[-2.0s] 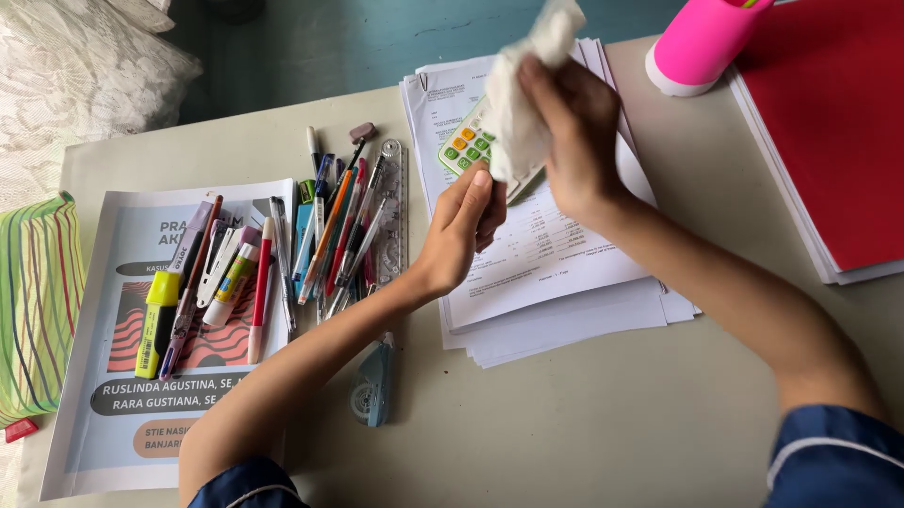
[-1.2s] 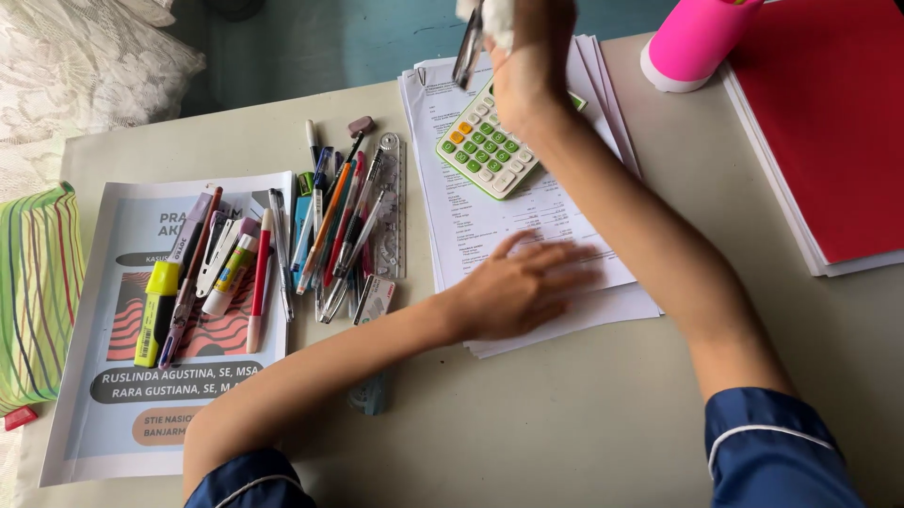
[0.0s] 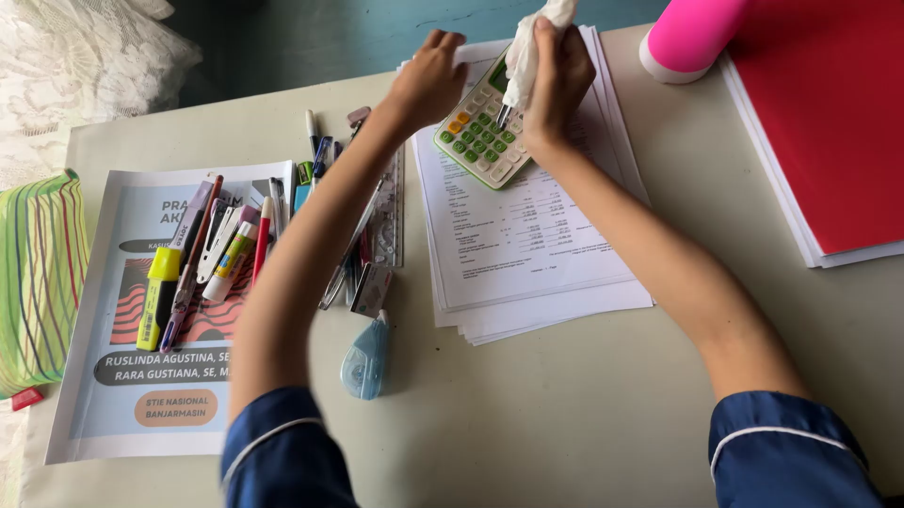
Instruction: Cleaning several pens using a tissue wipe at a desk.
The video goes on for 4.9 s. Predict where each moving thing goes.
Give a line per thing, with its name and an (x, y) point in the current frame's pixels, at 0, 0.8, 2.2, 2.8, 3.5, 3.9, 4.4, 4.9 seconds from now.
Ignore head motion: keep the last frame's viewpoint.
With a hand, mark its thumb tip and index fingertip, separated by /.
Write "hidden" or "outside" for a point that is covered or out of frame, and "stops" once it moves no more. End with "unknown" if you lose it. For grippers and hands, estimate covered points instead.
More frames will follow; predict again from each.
white tissue wipe: (525, 54) (534, 76) (520, 68) (513, 148) (617, 47) (618, 50) (592, 60) (588, 59)
clear pen with black cap: (520, 73) (532, 94) (508, 86) (517, 132) (587, 93) (591, 89) (568, 105) (566, 107)
green and white calculator: (504, 119) (522, 132) (534, 152) (534, 152) (534, 152) (557, 182) (592, 229) (587, 230)
stack of printed papers: (525, 186) (534, 188) (549, 208) stops
left hand: (461, 68)/(457, 45) (492, 77)/(490, 44) (446, 110)/(481, 125) (498, 192)/(491, 203) (523, 248)/(485, 135) (559, 263)/(500, 144) (569, 317)/(537, 205) (555, 366)/(535, 230)
right hand: (546, 22)/(533, 35) (545, 48)/(535, 60) (526, 61)/(518, 61) (519, 143)/(518, 129) (638, 30)/(628, 27) (646, 14)/(638, 32) (610, 41)/(607, 41) (607, 45)/(605, 48)

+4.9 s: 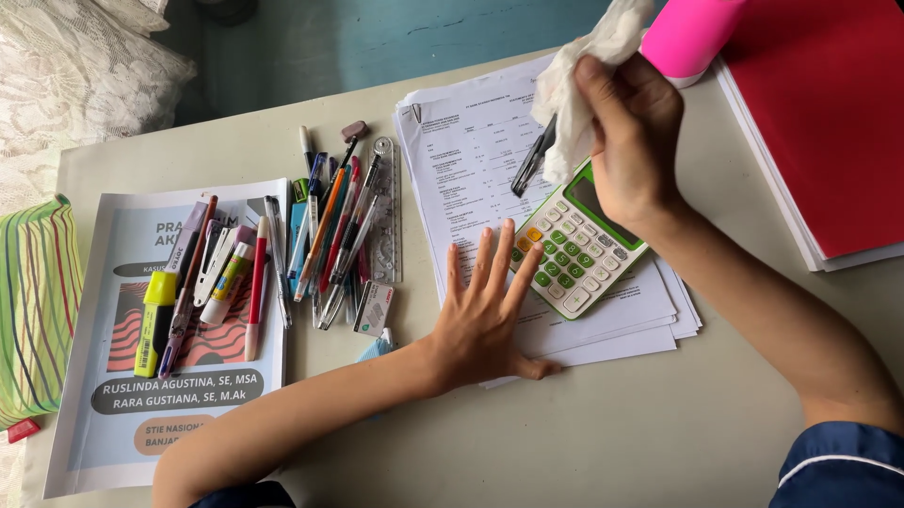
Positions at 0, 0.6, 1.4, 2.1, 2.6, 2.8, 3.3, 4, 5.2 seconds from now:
white tissue wipe: (573, 82) (594, 73) (512, 125) (545, 92) (555, 88) (492, 166) (493, 162) (552, 93) (521, 145)
clear pen with black cap: (555, 127) (571, 117) (496, 173) (509, 162) (513, 162) (495, 155) (497, 155) (510, 167) (500, 170)
green and white calculator: (581, 243) (570, 208) stops
stack of printed papers: (541, 222) (525, 187) stops
left hand: (555, 375)/(530, 244) (533, 333)/(506, 202) (491, 202)/(482, 220) (489, 203)/(483, 221) (488, 200)/(482, 232) (471, 195)/(466, 232) (472, 192)/(465, 229) (495, 204)/(487, 224) (488, 201)/(480, 217)
right hand: (591, 69)/(590, 71) (626, 43)/(617, 56) (522, 119)/(522, 116) (536, 106)/(535, 96) (549, 100)/(544, 94) (500, 163)/(498, 155) (496, 163)/(492, 156) (559, 91)/(555, 94) (521, 140)/(517, 138)

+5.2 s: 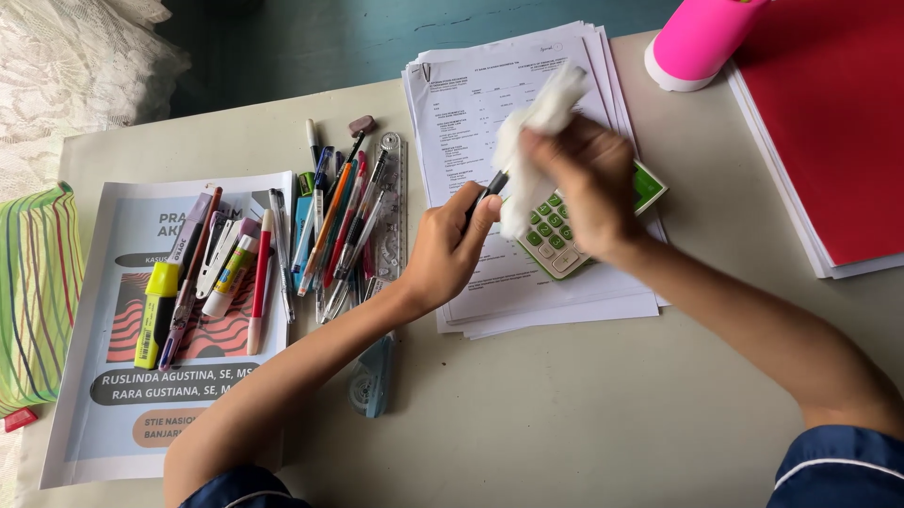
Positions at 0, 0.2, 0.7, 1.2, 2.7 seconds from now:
white tissue wipe: (531, 144) (562, 109) (570, 102) (495, 223) (552, 135)
clear pen with black cap: (508, 169) (518, 164) (496, 127) (438, 139) (526, 162)
left hand: (496, 201)/(487, 217) (498, 201)/(486, 217) (473, 166)/(459, 137) (432, 137)/(442, 124) (509, 209)/(496, 204)
right hand: (531, 139)/(527, 137) (567, 109)/(564, 103) (589, 86)/(589, 82) (491, 218)/(485, 201) (549, 131)/(547, 121)

